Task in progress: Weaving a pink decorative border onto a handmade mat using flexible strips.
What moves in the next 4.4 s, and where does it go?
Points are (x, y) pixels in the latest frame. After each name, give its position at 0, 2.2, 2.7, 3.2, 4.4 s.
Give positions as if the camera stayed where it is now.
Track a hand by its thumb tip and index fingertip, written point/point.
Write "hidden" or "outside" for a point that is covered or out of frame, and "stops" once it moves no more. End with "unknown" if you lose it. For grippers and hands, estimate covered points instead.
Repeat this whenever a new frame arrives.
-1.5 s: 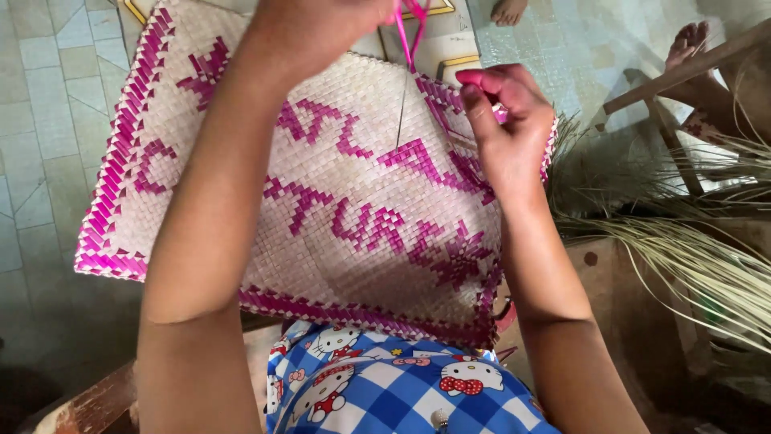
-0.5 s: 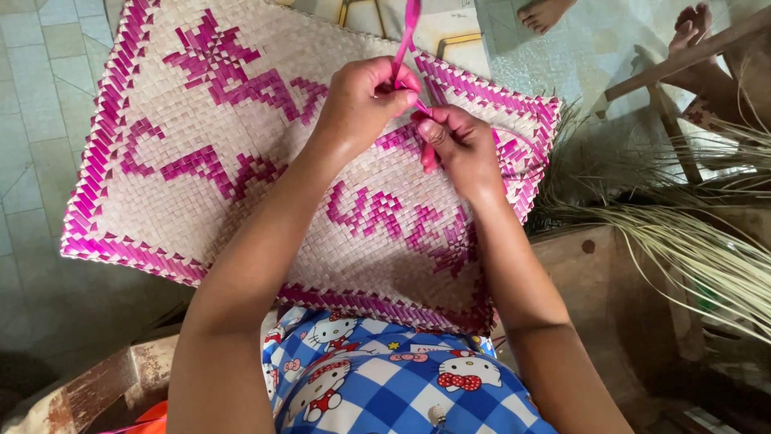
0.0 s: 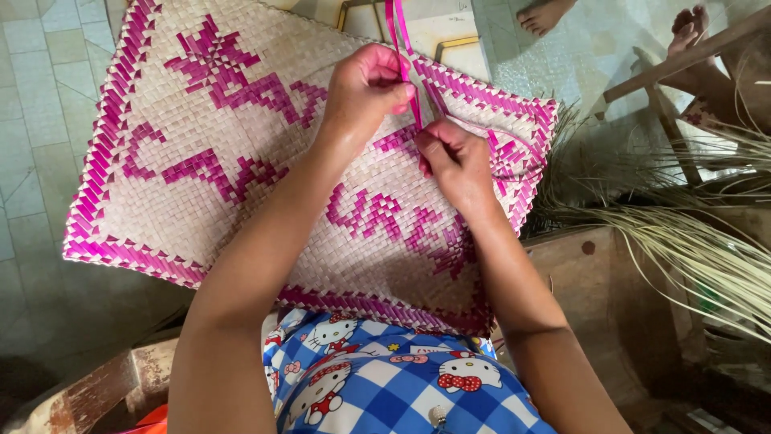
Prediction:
woven mat with pink lettering: (304, 166) (302, 144) stops
long pink weaving strip: (407, 66) (403, 26) (401, 28) (406, 38) (405, 41)
left hand: (408, 91)/(407, 78) (384, 40)/(393, 22) (386, 37)/(389, 14) (385, 35)/(386, 17) (385, 41)/(386, 33)

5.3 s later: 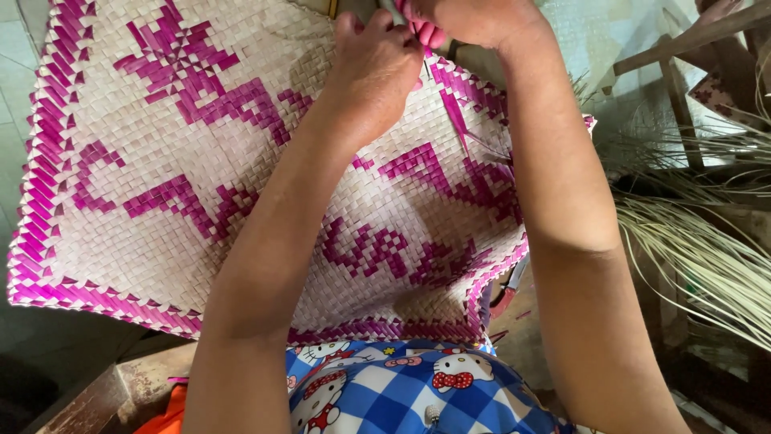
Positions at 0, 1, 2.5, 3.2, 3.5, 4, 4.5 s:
woven mat with pink lettering: (295, 172) (297, 165) (294, 170) (281, 184) (280, 182) (289, 186) (305, 189)
long pink weaving strip: (429, 48) (437, 68) (424, 60) (411, 61) (415, 68) (439, 107) (459, 133)
thin metal needle: (422, 54) (422, 53) (427, 78) stops
left hand: (403, 83)/(412, 63) (409, 66)/(404, 78) (397, 69)/(393, 82) (383, 61)/(381, 72) (386, 59)/(384, 66) (390, 44)/(389, 50) (390, 100)/(389, 112)
right hand: (420, 9)/(413, 30) (412, 5)/(413, 34) (437, 80)/(427, 89) (407, 104)/(409, 117) (444, 99)/(436, 111) (517, 83)/(516, 95) (568, 130)/(575, 107)

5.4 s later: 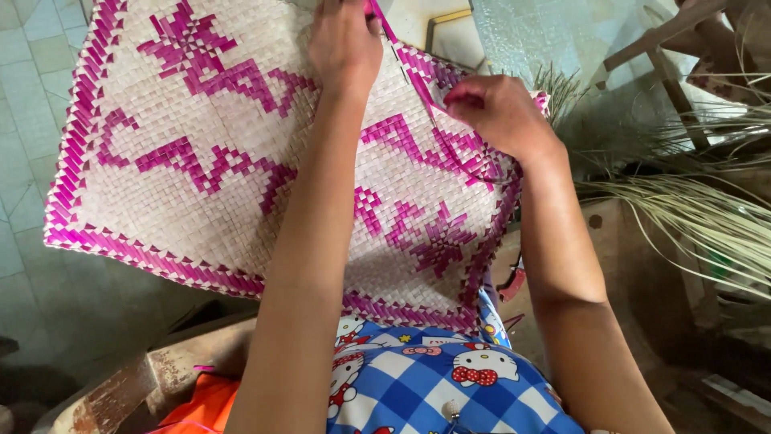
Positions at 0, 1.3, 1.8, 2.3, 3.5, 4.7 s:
woven mat with pink lettering: (295, 157) (306, 144) (307, 141) (300, 141) (312, 154) (297, 147)
long pink weaving strip: (410, 70) (396, 24) (391, 14) (390, 14) (397, 20) (389, 16)
left hand: (378, 23)/outside (389, 138)/(405, 97) (398, 132)/(408, 92) (390, 129)/(407, 90) (418, 69)/(418, 68) (397, 82)/(399, 55)
right hand: (456, 106)/(443, 107) (396, 22)/(408, 18) (388, 25)/(397, 17) (433, 40)/(398, 36) (447, 53)/(447, 56) (389, 13)/(397, 24)

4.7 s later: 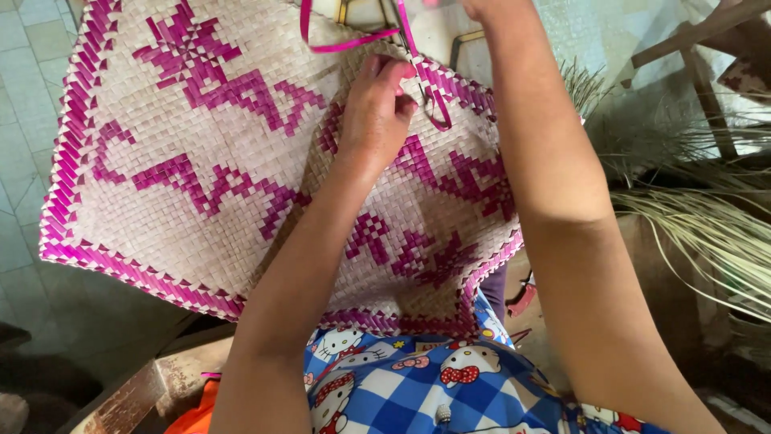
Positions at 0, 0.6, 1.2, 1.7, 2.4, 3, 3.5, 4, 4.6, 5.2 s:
left hand: (410, 101)/(413, 74) (409, 99)/(413, 78) (409, 101)/(410, 78) (406, 98)/(407, 81) (431, 92)/(424, 85) (425, 89)/(425, 85) (428, 83)/(433, 73) (426, 85)/(430, 83) (419, 79)/(417, 76) (410, 79)/(407, 78)
right hand: (405, 22)/(413, 33) (418, 14)/(429, 23) (447, 114)/(442, 111) (440, 112)/(438, 109) (434, 85)/(432, 78) (408, 35)/(416, 40) (401, 6)/(417, 25) outside/(426, 15) (431, 82)/(438, 89) (421, 25)/(439, 48)

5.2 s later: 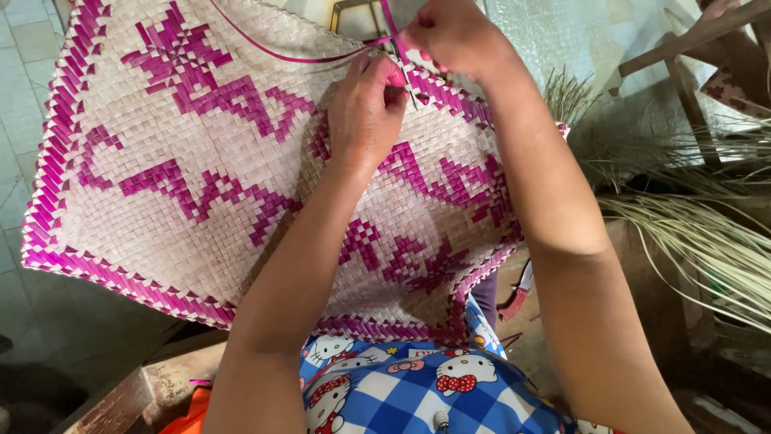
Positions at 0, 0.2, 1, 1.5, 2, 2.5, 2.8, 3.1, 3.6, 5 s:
long pink weaving strip: (392, 24) (394, 25) (395, 33) (393, 27) (394, 33) (394, 33) (392, 32) (392, 24) (373, 39) (386, 45)
thin metal needle: (407, 82) (405, 80) (407, 82) (408, 84) (401, 75) (406, 87) (396, 69) (397, 65) (398, 73) (418, 131)
left hand: (398, 88)/(395, 86) (410, 93)/(414, 87) (409, 103)/(422, 90) (406, 94)/(409, 85) (407, 126)/(414, 103) (385, 106)/(407, 90) (415, 127)/(408, 113) (412, 132)/(412, 114) (385, 121)/(418, 105) (388, 89)/(368, 46)
right hand: (408, 34)/(427, 57) (393, 42)/(403, 48) (390, 21)/(404, 18) (397, 43)/(402, 43) (396, 42)/(403, 38) (396, 45)/(399, 39) (396, 44)/(400, 38) (392, 40)/(395, 37) (382, 56)/(370, 36) (424, 170)/(434, 175)

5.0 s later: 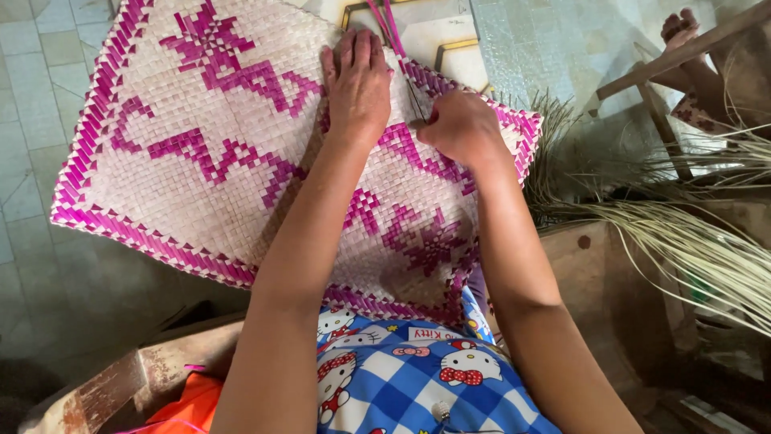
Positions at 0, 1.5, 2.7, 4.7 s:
long pink weaving strip: (392, 27) (396, 32) (447, 162) (430, 137)
thin metal needle: (417, 101) (415, 103) hidden (439, 118)
left hand: (391, 76)/(375, 37) (385, 30)/(388, 24) unknown
right hand: (422, 136)/(430, 141) (428, 114)/(425, 127) (560, 384)/(538, 380) (447, 142)/(439, 131)

